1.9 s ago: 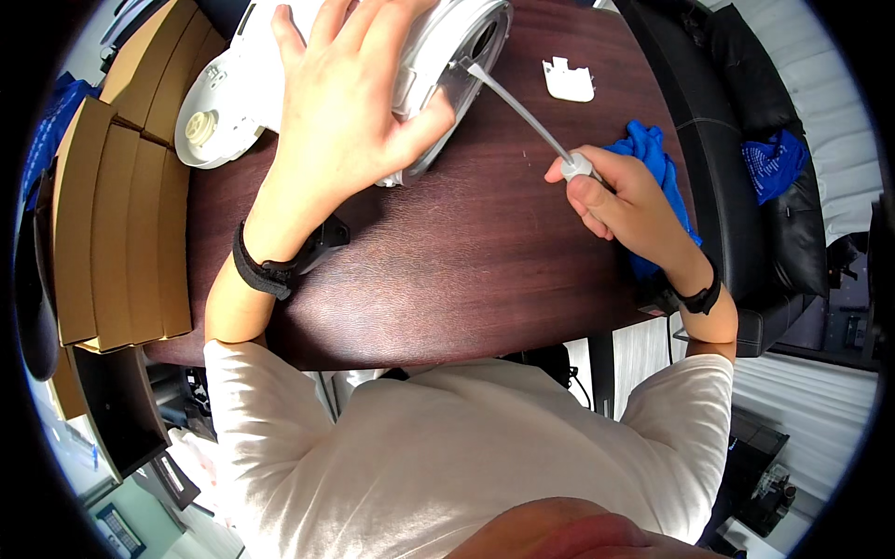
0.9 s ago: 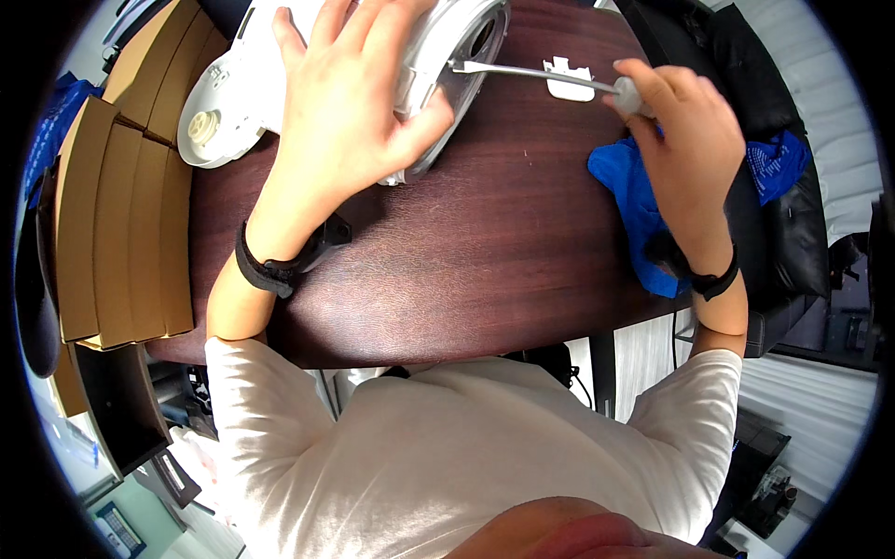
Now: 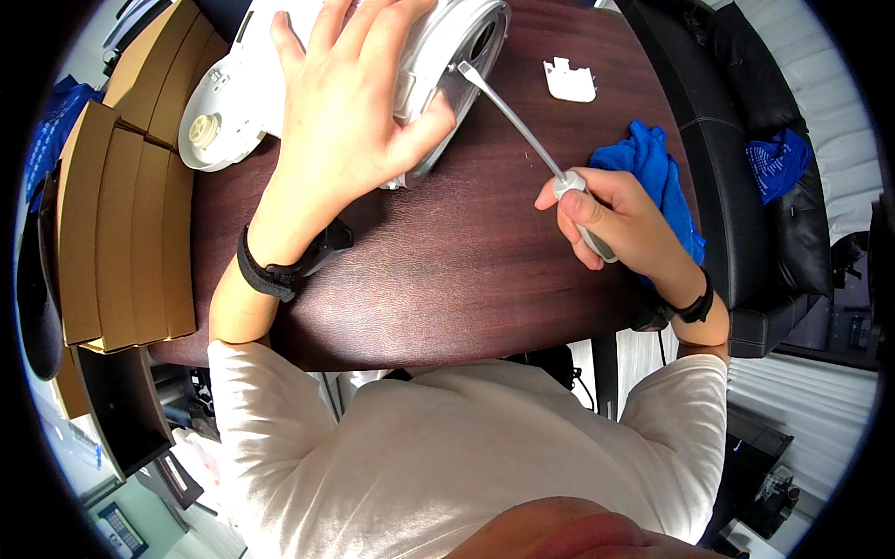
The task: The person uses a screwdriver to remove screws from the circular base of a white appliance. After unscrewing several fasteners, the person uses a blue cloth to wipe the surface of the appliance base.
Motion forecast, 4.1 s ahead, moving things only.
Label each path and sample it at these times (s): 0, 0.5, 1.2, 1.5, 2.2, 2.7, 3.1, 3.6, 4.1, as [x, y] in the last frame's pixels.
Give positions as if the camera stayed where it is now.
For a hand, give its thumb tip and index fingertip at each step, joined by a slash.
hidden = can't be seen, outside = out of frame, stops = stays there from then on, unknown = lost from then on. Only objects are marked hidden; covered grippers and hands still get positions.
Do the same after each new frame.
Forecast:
white round appliance with hinged lid: hidden hidden hidden [387, 68] [387, 67] [374, 65] stops
gray-handled flathead screwdriver: [551, 165] [550, 170] [549, 171] [549, 171] [596, 94] [483, 45] [474, 42] [436, 58] [422, 82]
right hand: [558, 197]/[542, 212] [560, 197]/[538, 221] [559, 200]/[538, 221] [556, 206]/[541, 220] [552, 136]/[556, 146] [460, 76]/[471, 64] [452, 83]/[463, 66] [455, 90]/[467, 61] [456, 103]/[462, 55]

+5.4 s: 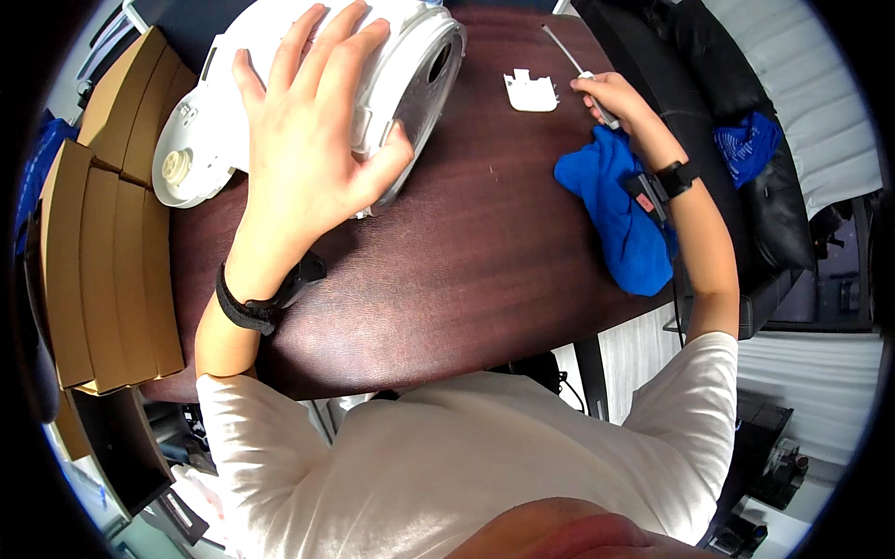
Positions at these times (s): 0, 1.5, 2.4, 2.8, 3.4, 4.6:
white round appliance with hinged lid: [338, 92] [307, 143] [322, 111] [314, 120] [317, 101] [312, 101]
gray-handled flathead screwdriver: [582, 73] [533, 141] [482, 173] [479, 182] [479, 184] [491, 147]
left hand: [386, 125]/[389, 26] [316, 163]/[322, 66] [371, 150]/[339, 43] [350, 151]/[370, 44] [369, 109]/[370, 22] [375, 111]/[356, 19]
right hand: [570, 81]/[586, 99] [552, 174]/[537, 172] [511, 206]/[490, 201] [505, 214]/[484, 204] [504, 211]/[474, 217] [518, 186]/[520, 147]

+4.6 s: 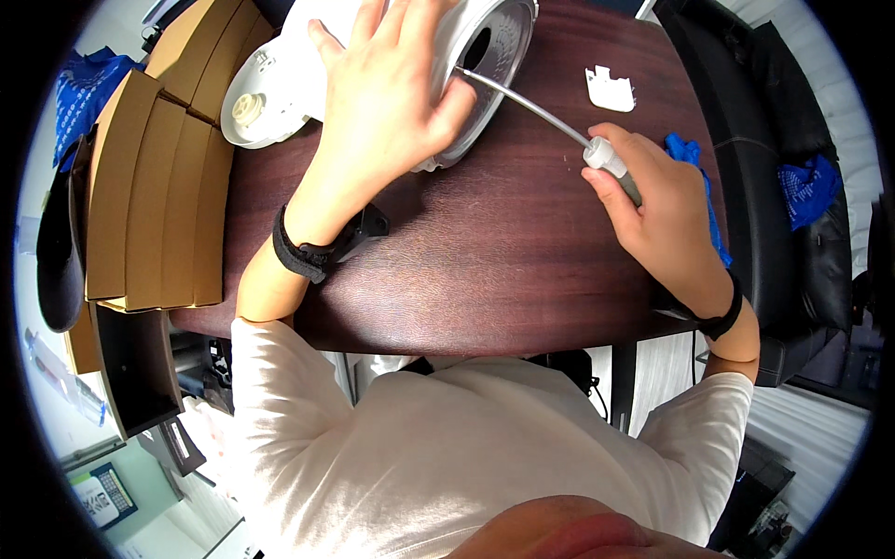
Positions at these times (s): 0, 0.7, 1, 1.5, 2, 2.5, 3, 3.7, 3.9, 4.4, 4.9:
gray-handled flathead screwdriver: [569, 131] [571, 144] [565, 157] [556, 164] [556, 156] [563, 148] [564, 148] [586, 135] [587, 137] [583, 126] [582, 127]
right hand: [590, 174]/[597, 137] [596, 175]/[584, 171] [594, 174]/[559, 199] [589, 184]/[557, 211] [578, 191]/[573, 188] [588, 184]/[586, 174] [587, 186]/[588, 176] [618, 170]/[615, 153] [631, 178]/[609, 162] [623, 163]/[608, 152] [614, 169]/[618, 138]

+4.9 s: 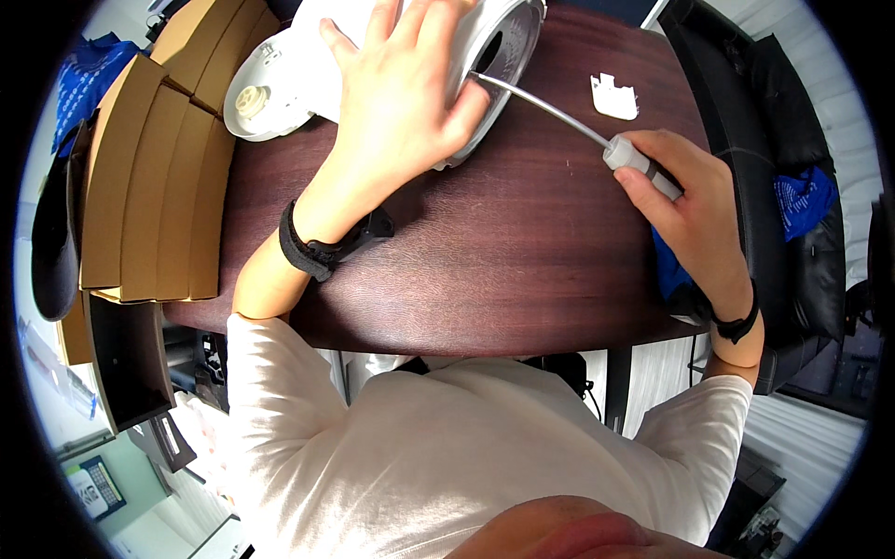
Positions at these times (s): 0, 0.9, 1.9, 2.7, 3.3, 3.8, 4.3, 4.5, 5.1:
right hand: [620, 175]/[626, 144] [617, 159]/[617, 143] [625, 152]/[636, 147] [639, 162]/[648, 134] [634, 167]/[644, 140] [630, 158]/[637, 131] [617, 158]/[611, 141] [621, 151]/[607, 143] [610, 141]/[617, 163]

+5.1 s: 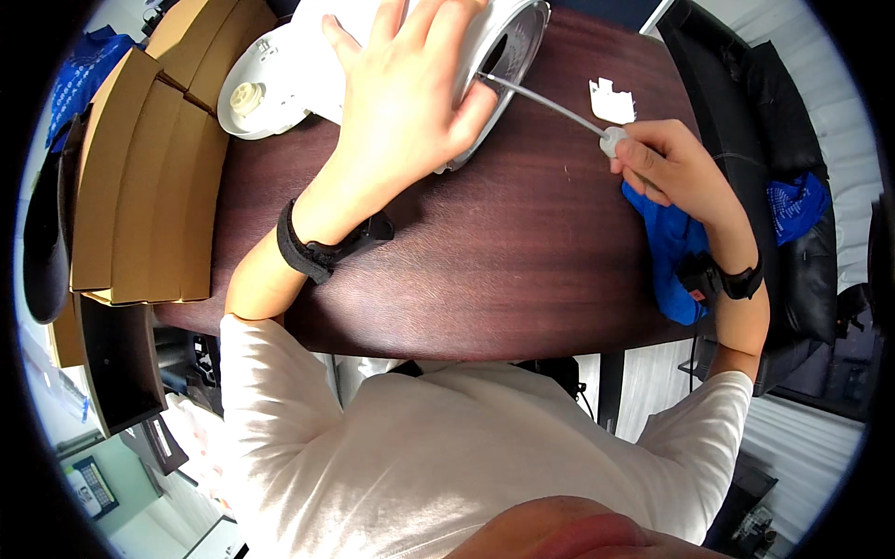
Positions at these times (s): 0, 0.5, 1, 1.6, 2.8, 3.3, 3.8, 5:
gray-handled flathead screwdriver: [585, 123] [600, 119] [616, 119] [601, 129] [600, 126] [601, 127] [600, 122] [596, 130]
right hand: [611, 148]/[615, 170] [611, 159]/[638, 134] [668, 152]/[653, 126] [656, 160]/[637, 139] [654, 160]/[639, 136] [654, 159]/[641, 136] [653, 154]/[633, 136] [659, 157]/[620, 149]

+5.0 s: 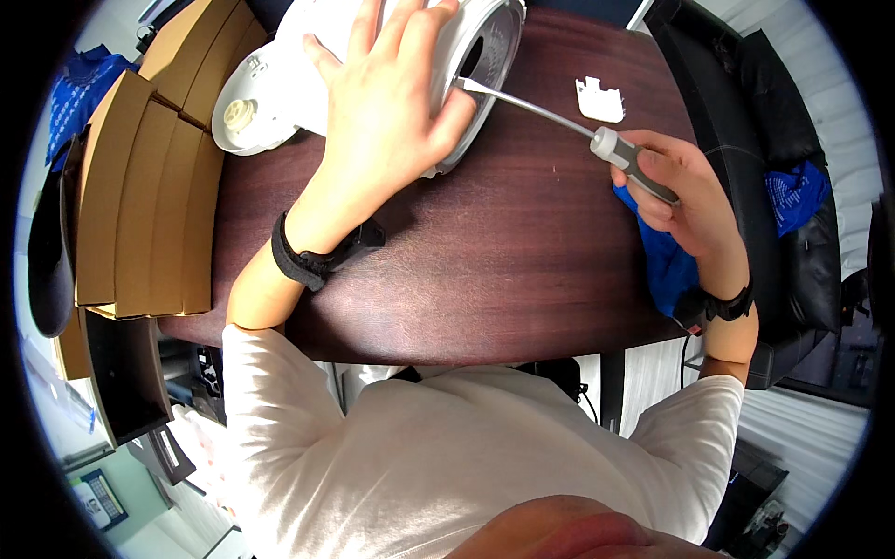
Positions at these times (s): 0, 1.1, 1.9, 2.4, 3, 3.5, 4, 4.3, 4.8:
right hand: [644, 153]/[605, 147] [654, 183]/[632, 149] [654, 177]/[641, 145] [654, 178]/[642, 145] [654, 184]/[644, 148] [657, 171]/[629, 141] [656, 132]/[612, 128] [651, 147]/[629, 129] [656, 144]/[611, 151]

